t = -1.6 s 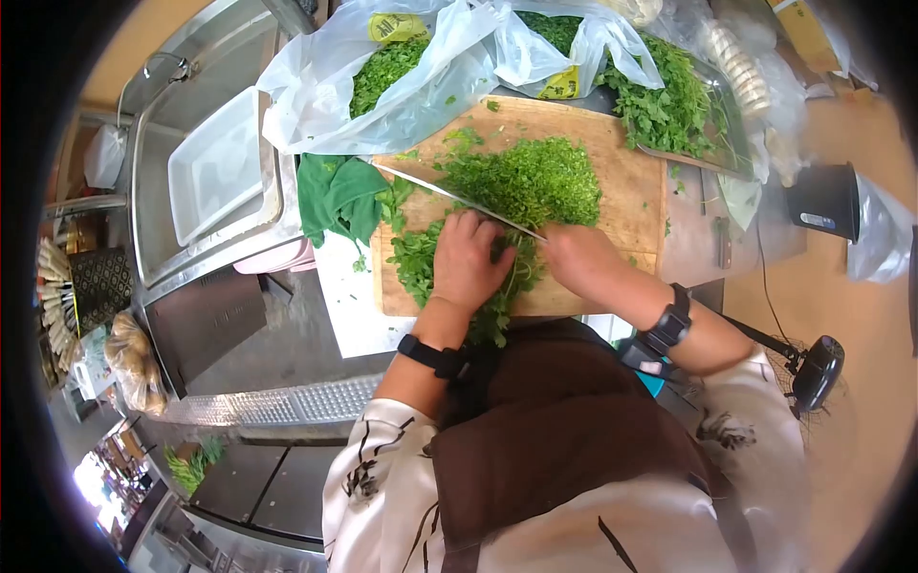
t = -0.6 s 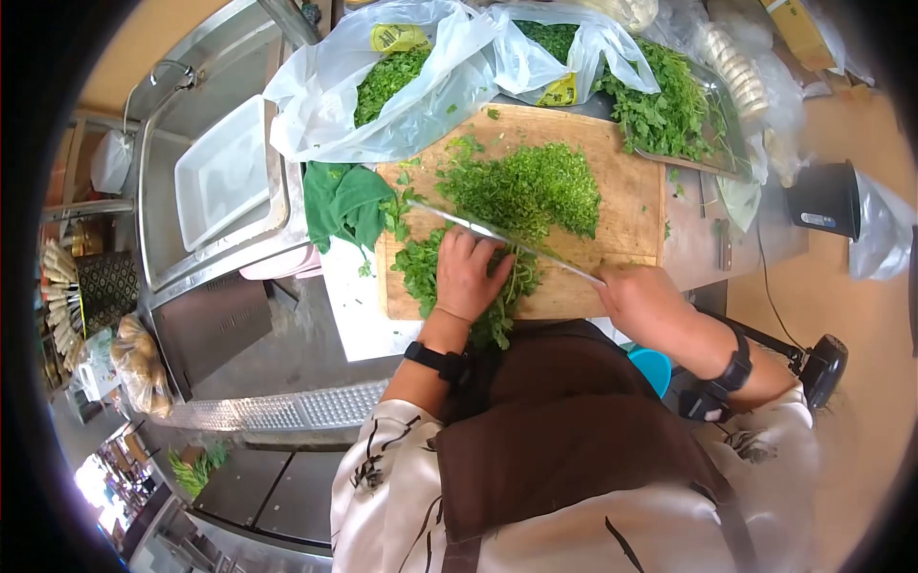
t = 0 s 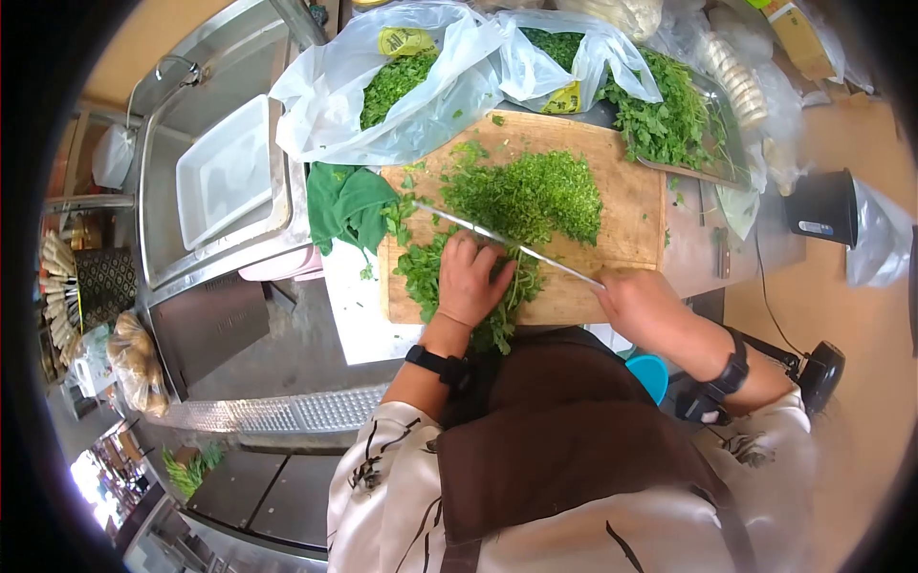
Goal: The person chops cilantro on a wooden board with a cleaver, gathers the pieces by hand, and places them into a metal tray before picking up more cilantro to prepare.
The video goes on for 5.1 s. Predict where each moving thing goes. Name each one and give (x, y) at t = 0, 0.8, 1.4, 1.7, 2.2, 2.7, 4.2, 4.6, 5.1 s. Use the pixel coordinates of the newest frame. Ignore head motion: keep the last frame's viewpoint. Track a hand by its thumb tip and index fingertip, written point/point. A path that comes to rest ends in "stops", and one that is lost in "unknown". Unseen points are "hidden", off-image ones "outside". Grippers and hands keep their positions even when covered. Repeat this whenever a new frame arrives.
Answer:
steel cleaver with wooden handle: (505, 242) (516, 260) (491, 231) (496, 251) (503, 257) (488, 234) (502, 260) (469, 237) (581, 182)
bunch of cilantro: (470, 282) (470, 285) (470, 286) (466, 285) (465, 287) (466, 287) (463, 292) (471, 290) (494, 265)
left hand: (507, 266)/(499, 254) (506, 262)/(494, 255) (500, 271)/(495, 260) (498, 267)/(491, 257) (497, 268)/(490, 261) (497, 268)/(488, 263) (490, 273)/(483, 267) (507, 296)/(493, 269) (514, 264)/(513, 237)
right hand: (595, 294)/(604, 293) (606, 309)/(613, 308) (577, 285)/(585, 287) (584, 299)/(591, 299) (593, 300)/(600, 298) (570, 286)/(581, 286) (587, 306)/(599, 308) (550, 282)/(558, 279) (620, 251)/(632, 267)

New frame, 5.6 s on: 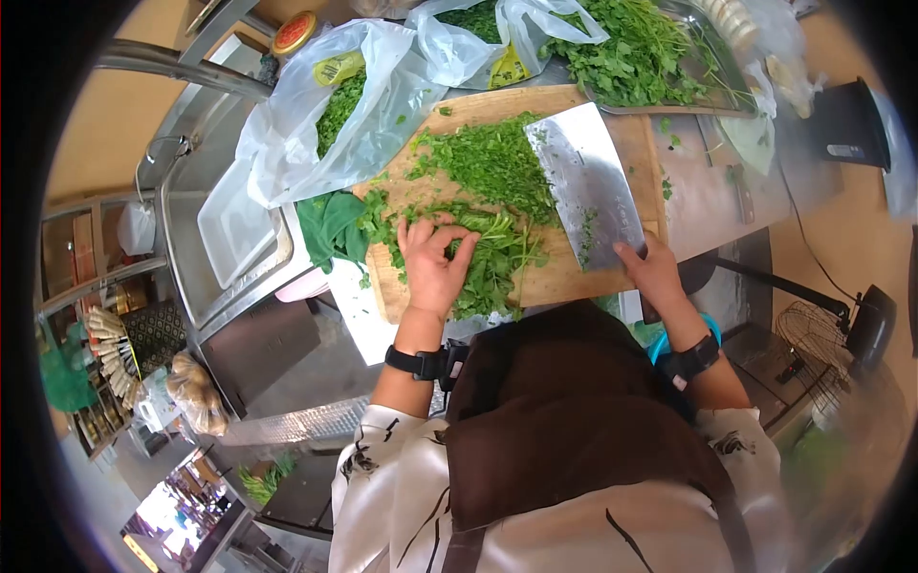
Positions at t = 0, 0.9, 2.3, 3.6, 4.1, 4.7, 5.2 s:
steel cleaver with wooden handle: (588, 186) (555, 169) (555, 169) (555, 169) (555, 169) (586, 194) (535, 185)
bunch of cilantro: (470, 258) (449, 249) (462, 255) (441, 255) (442, 252) (457, 259) (455, 258)
left hand: (475, 240)/(462, 229) (471, 249)/(448, 240) (483, 259)/(468, 252) stops
right hand: (619, 246)/(629, 241) (475, 256)/(468, 235) (492, 255)/(487, 225) (436, 223)/(429, 225) (462, 218)/(438, 198) (632, 265)/(641, 240) (607, 280)/(607, 261)

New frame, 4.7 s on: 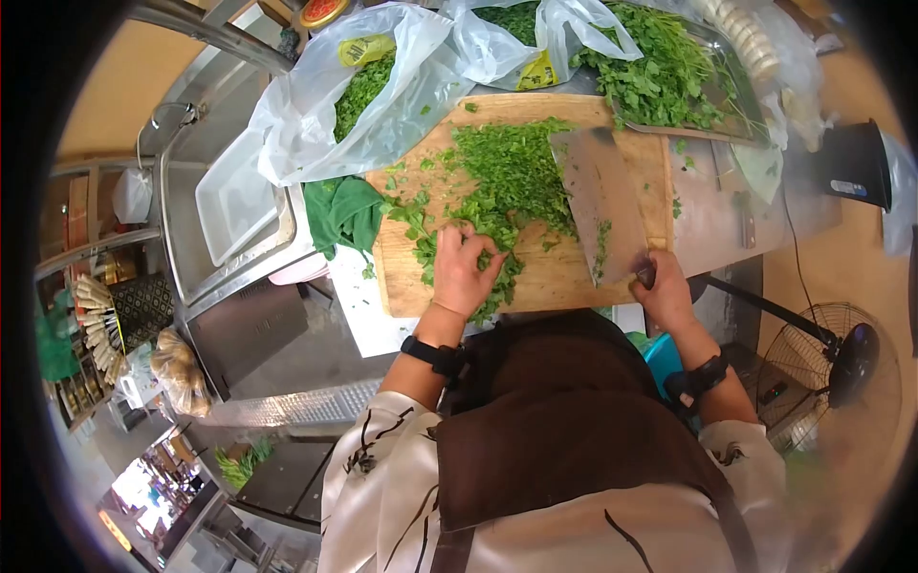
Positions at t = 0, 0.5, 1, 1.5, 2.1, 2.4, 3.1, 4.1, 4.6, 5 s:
steel cleaver with wooden handle: (601, 205) (560, 193) (490, 205) (500, 200) (502, 243) (480, 218) (466, 219) (484, 247) (480, 249) (458, 224)
left hand: (499, 256)/(488, 250) (496, 256)/(489, 249) (496, 257)/(489, 250) (495, 257)/(489, 250) (495, 250)/(493, 244) (494, 252)/(491, 247) (493, 255)/(488, 250) (493, 259)/(487, 248) (493, 262)/(486, 253) (483, 266)/(485, 255)
right hand: (638, 279)/(649, 255) (620, 293)/(621, 274) (573, 265)/(579, 258) (579, 261)/(589, 258) (607, 303)/(602, 284) (570, 265)/(572, 258) (556, 266)/(559, 259) (584, 303)/(588, 295) (579, 299)/(585, 292) (544, 266)/(551, 262)

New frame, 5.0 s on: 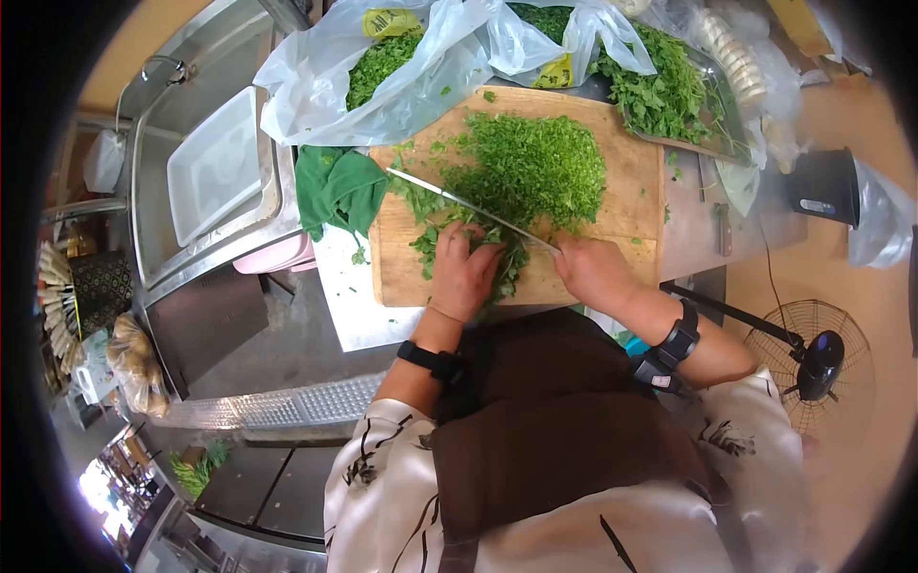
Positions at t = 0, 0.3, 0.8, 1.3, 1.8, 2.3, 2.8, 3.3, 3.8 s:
steel cleaver with wooden handle: (473, 208) (490, 205) (491, 235) (501, 251) (486, 236) (479, 220) (472, 228) (468, 245) (481, 252)
left hand: (493, 254)/(498, 242) (494, 256)/(493, 247) (498, 261)/(496, 249) (498, 262)/(494, 251) (494, 267)/(490, 255) (492, 266)/(488, 256) (488, 272)/(487, 260) (487, 276)/(483, 265) (485, 277)/(482, 266)
right hand: (558, 256)/(562, 253) (574, 266)/(581, 261) (584, 289)/(586, 281) (597, 303)/(600, 291) (585, 290)/(589, 282) (564, 274)/(568, 265) (558, 277)/(563, 270) (559, 288)/(563, 281) (570, 307)/(574, 299)

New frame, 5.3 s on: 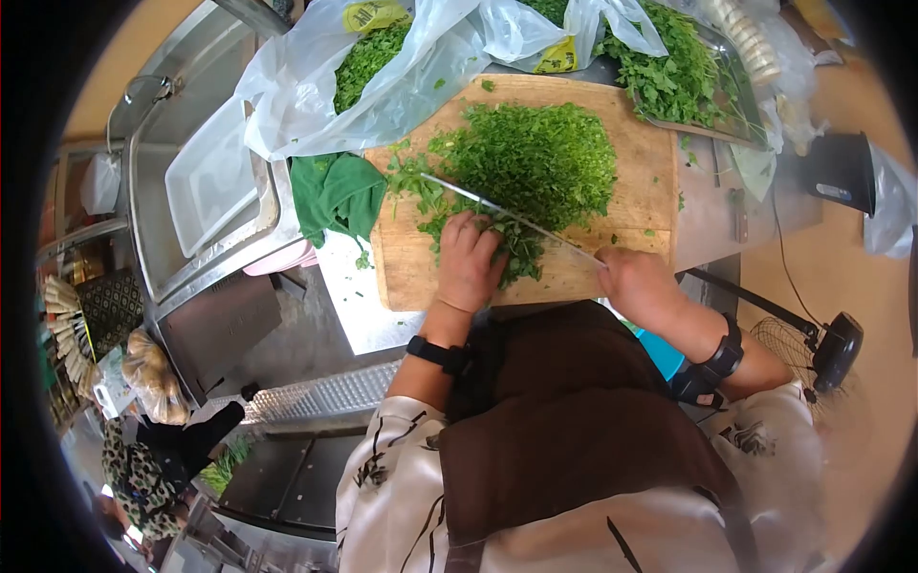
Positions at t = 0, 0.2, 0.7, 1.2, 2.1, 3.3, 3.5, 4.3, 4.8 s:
steel cleaver with wooden handle: (512, 216) (512, 223) (478, 210) (480, 224) (489, 229) (491, 245) (478, 240) (470, 235) (465, 245)
bunch of cilantro: (485, 244) (483, 244) (482, 244) (477, 248) (479, 253) (475, 258) (475, 260) (474, 263) (469, 266)
left hand: (500, 254)/(500, 238) (499, 256)/(498, 237) (502, 260)/(498, 243) (503, 260)/(498, 244) (496, 251)/(491, 245) (493, 259)/(489, 253) (494, 259)/(488, 251) (489, 267)/(485, 261) (488, 266)/(484, 257)
right hand: (602, 273)/(607, 269) (613, 281)/(620, 276) (578, 257)/(580, 251) (575, 262)/(578, 251) (587, 282)/(594, 274) (594, 297)/(600, 289) (574, 289)/(581, 280) (562, 279)/(569, 271) (561, 281)/(568, 275)

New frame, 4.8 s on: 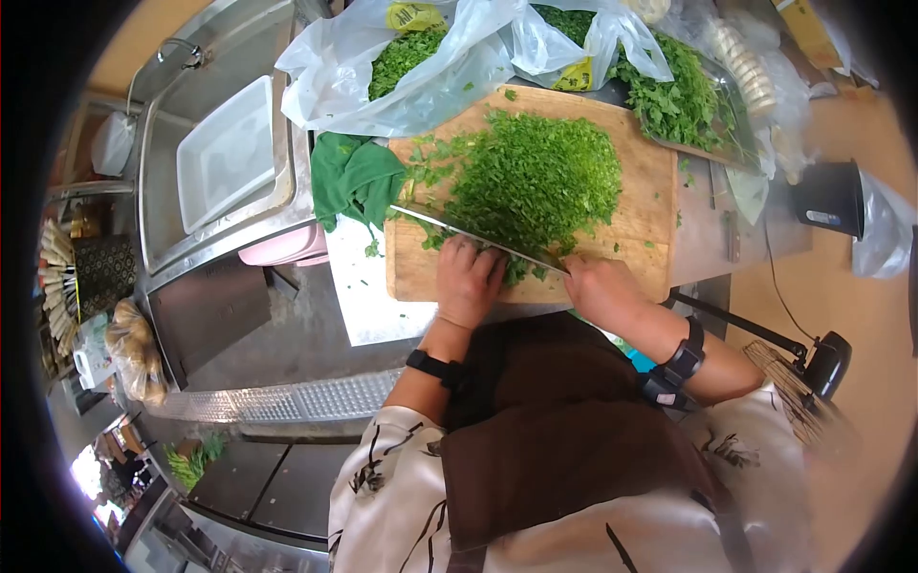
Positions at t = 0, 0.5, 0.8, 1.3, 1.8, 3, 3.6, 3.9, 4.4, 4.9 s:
steel cleaver with wooden handle: (479, 238) (483, 243) (500, 241) (479, 235) (536, 182) (501, 213) (501, 216) (509, 238) (503, 238) (498, 240)
bunch of cilantro: (480, 259) (481, 263) (484, 258) (481, 259) (492, 234) (483, 238) (484, 241) (481, 242) stops
left hand: (498, 261)/(496, 251) (498, 264)/(496, 256) (498, 264)/(494, 258) (509, 274)/(499, 257) (508, 255)/(517, 238) (511, 254)/(512, 248) stops
right hand: (569, 277)/(575, 273) (576, 290)/(577, 285) (589, 297)/(592, 292) (571, 283)/(569, 272) (593, 244)/(600, 246) (582, 262)/(590, 262) (578, 269)/(589, 268) (595, 289)/(600, 283) (586, 290)/(593, 283) (583, 291)/(590, 285)

